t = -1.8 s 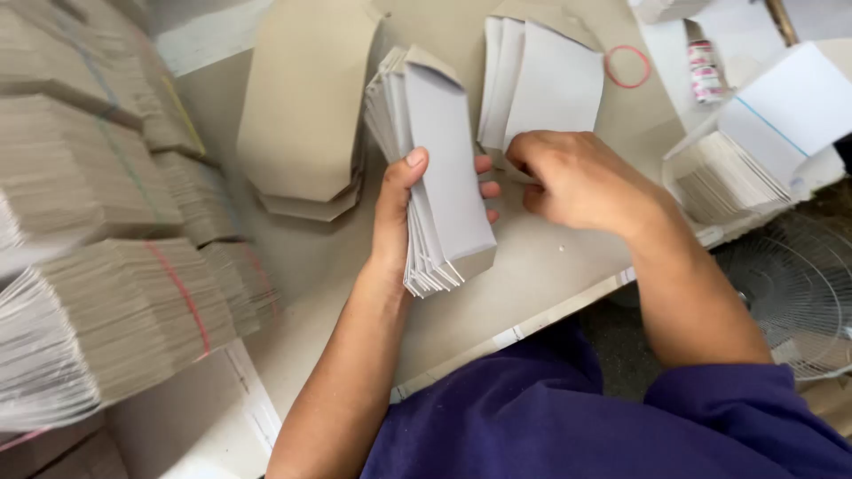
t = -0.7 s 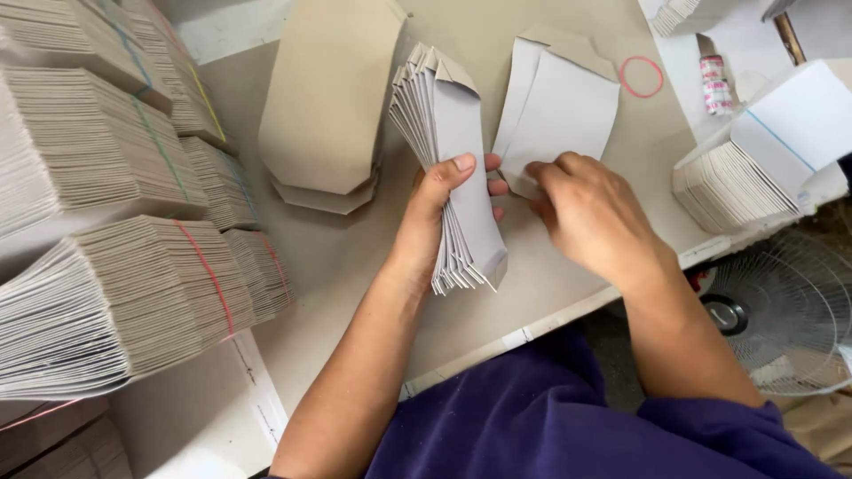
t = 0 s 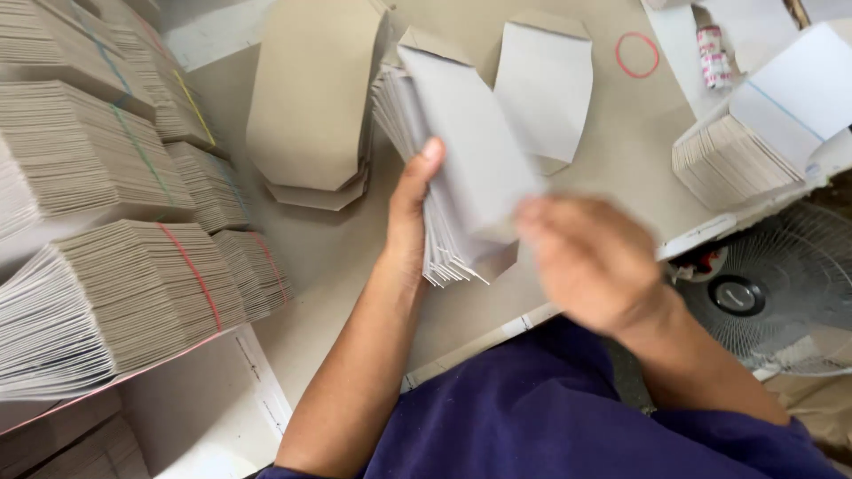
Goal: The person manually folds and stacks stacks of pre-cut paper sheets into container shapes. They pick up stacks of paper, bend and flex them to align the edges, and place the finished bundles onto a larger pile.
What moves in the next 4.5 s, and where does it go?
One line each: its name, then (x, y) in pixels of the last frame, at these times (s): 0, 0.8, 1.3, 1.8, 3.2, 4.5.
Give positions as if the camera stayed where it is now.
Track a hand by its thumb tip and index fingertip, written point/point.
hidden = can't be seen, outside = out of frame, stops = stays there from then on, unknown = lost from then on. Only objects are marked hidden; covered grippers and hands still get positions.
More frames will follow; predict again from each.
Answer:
stack of folded white and tan paper sheets: (433, 186) (416, 178) (376, 218) (366, 251) (480, 261) (454, 161)
white paper sheet with tan flaps: (473, 136) (456, 165) (418, 177) (410, 185) (504, 139) outside
left hand: (430, 145)/(477, 141) (404, 195)/(489, 132) (370, 201)/(454, 125) (356, 213)/(457, 95) (471, 205)/(480, 173) (488, 210)/(494, 121)
right hand: (543, 214)/(539, 201) (477, 290)/(483, 277) (463, 298)/(458, 293) (486, 292)/(472, 291) (602, 189)/(619, 119) outside

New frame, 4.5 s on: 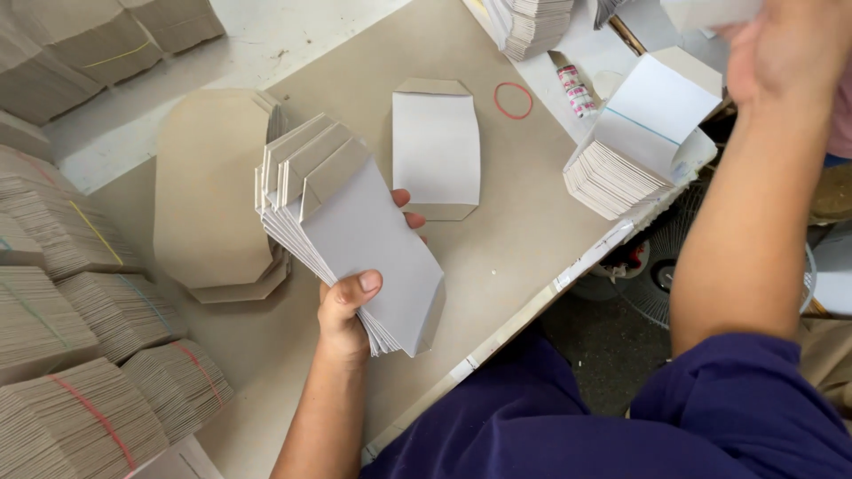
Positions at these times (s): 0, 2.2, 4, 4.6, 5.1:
stack of folded white and tan paper sheets: (353, 237) (404, 255) (407, 222) (376, 233) (343, 241)
white paper sheet with tan flaps: (710, 13) outside (735, 71) hidden hidden
white paper sheet with tan flaps: (435, 149) (435, 149) (435, 149) (435, 149) (467, 165)
left hand: (385, 277)/(389, 191) (405, 269)/(426, 199) (407, 244)/(434, 189) (332, 256)/(418, 189) (297, 259)/(361, 183)
right hand: (766, 25)/outside outside (710, 176)/(715, 140) (472, 253)/(456, 224) (472, 239)/(454, 222)

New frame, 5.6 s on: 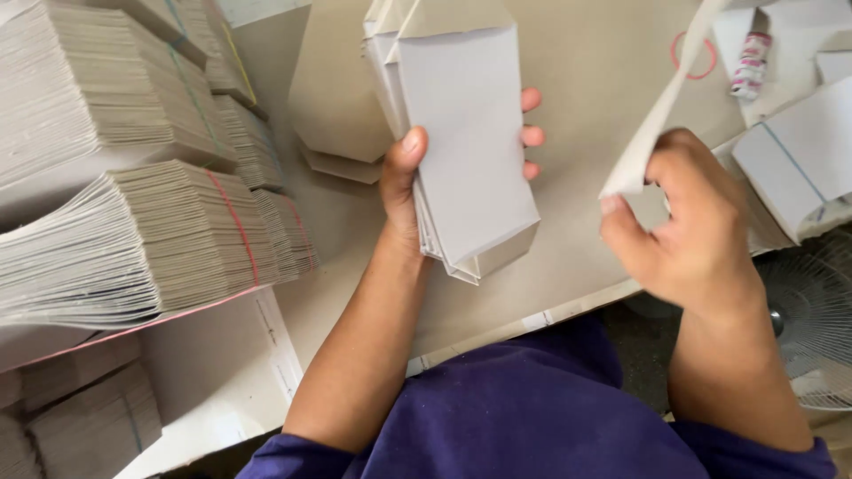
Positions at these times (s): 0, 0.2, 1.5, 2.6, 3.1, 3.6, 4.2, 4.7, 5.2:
stack of folded white and tan paper sheets: (459, 140) (464, 142) (615, 195) (581, 413) (538, 330) (549, 326) (530, 299) (540, 307) (541, 314)
white paper sheet with tan flaps: (666, 96) (495, 140) hidden hidden hidden hidden hidden hidden hidden
left hand: (414, 133)/(497, 79) (444, 138)/(521, 93) (600, 293)/(595, 134) (534, 464)/(469, 378) (433, 438)/(382, 240) (452, 449)/(418, 257) (467, 402)/(388, 267) (481, 360)/(409, 279) (487, 386)/(446, 332)
right hand: (597, 195)/(610, 178) (515, 280)/(515, 265) (737, 217)/(627, 145) (669, 375)/(645, 350) (691, 342)/(628, 168) (732, 390)/(648, 211) (602, 308)/(617, 256) (610, 321)/(648, 226) (607, 337)/(652, 273)

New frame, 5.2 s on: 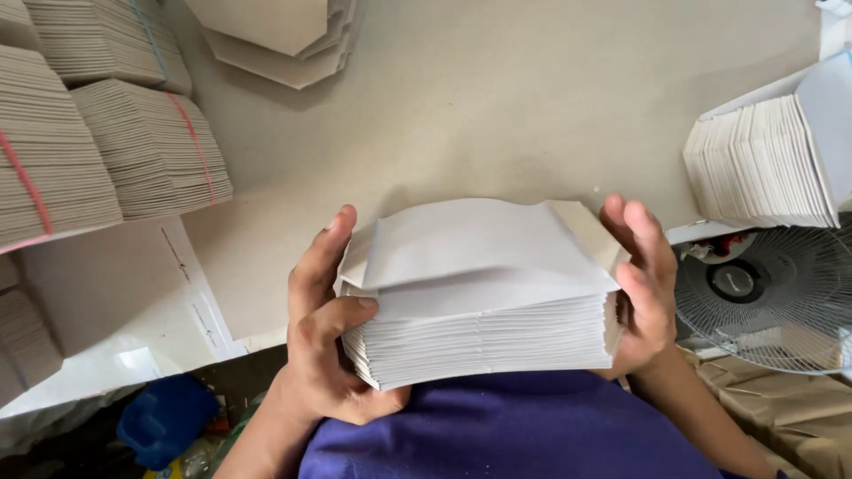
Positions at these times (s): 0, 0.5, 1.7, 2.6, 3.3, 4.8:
stack of folded white and tan paper sheets: (482, 293) (473, 280) (493, 232) (523, 147) (572, 23) (564, 43)
thick stack of folded tan and white paper sheets: (277, 36) (277, 36) (277, 36) (277, 36) outside (458, 292)
left hand: (407, 365)/(363, 301) (408, 355)/(341, 254) (325, 273)/(365, 202) (424, 116)/(385, 89) outside (368, 333)/(332, 206)
right hand: (558, 326)/(620, 263) (524, 334)/(567, 248) (552, 301)/(535, 234) (685, 98)/(682, 77) outside (605, 254)/(608, 135)

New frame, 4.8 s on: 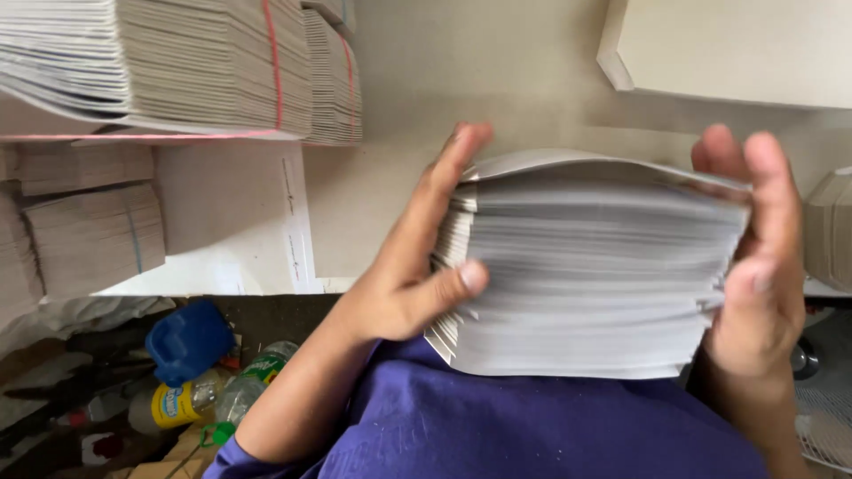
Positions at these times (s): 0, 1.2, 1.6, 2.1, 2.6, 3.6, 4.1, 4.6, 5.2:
thick stack of folded tan and white paper sheets: (586, 266) (553, 288) (564, 284) (578, 295) (584, 297) (557, 291) (557, 287) (545, 298) (546, 265)
left hand: (484, 284)/(469, 157) (474, 275)/(448, 222) (356, 299)/(438, 153) (400, 301)/(422, 164) (443, 304)/(422, 174) (439, 243)/(445, 205) (417, 278)/(438, 240) (382, 221)/(385, 191) (431, 332)/(439, 204)
right hand: (739, 268)/(762, 157) (664, 317)/(785, 165) (739, 332)/(748, 178) (754, 313)/(729, 189) (773, 331)/(744, 203) (686, 312)/(736, 197) (693, 304)/(693, 209) (676, 331)/(710, 209) (647, 365)/(693, 250)

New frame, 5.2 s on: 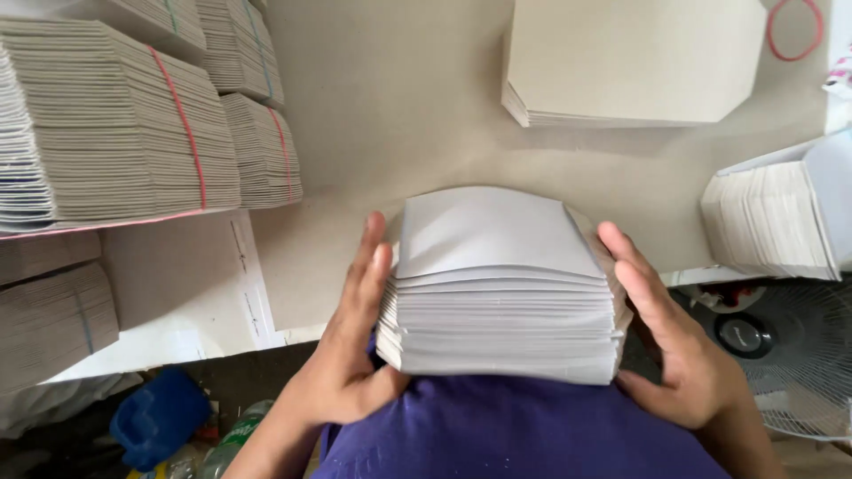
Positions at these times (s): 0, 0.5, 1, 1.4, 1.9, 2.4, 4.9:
stack of folded white and tan paper sheets: (632, 56) (632, 56) (632, 56) (638, 101) (598, 158) (578, 203) (574, 151)
thick stack of folded tan and white paper sheets: (499, 286) (513, 256) (641, 64) (656, 79) (596, 207) (572, 236) (573, 192)
left hand: (402, 365)/(388, 246) (439, 276)/(402, 194) (575, 11)/outside (586, 78)/(569, 16) (499, 246)/(533, 122) (482, 256)/(448, 119) (506, 222)/(423, 79)
right hand: (608, 366)/(620, 256) (592, 284)/(646, 211) (748, 31)/outside (730, 83)/(822, 6) (651, 223)/(695, 100) (647, 262)/(699, 146) (642, 227)/(733, 124)

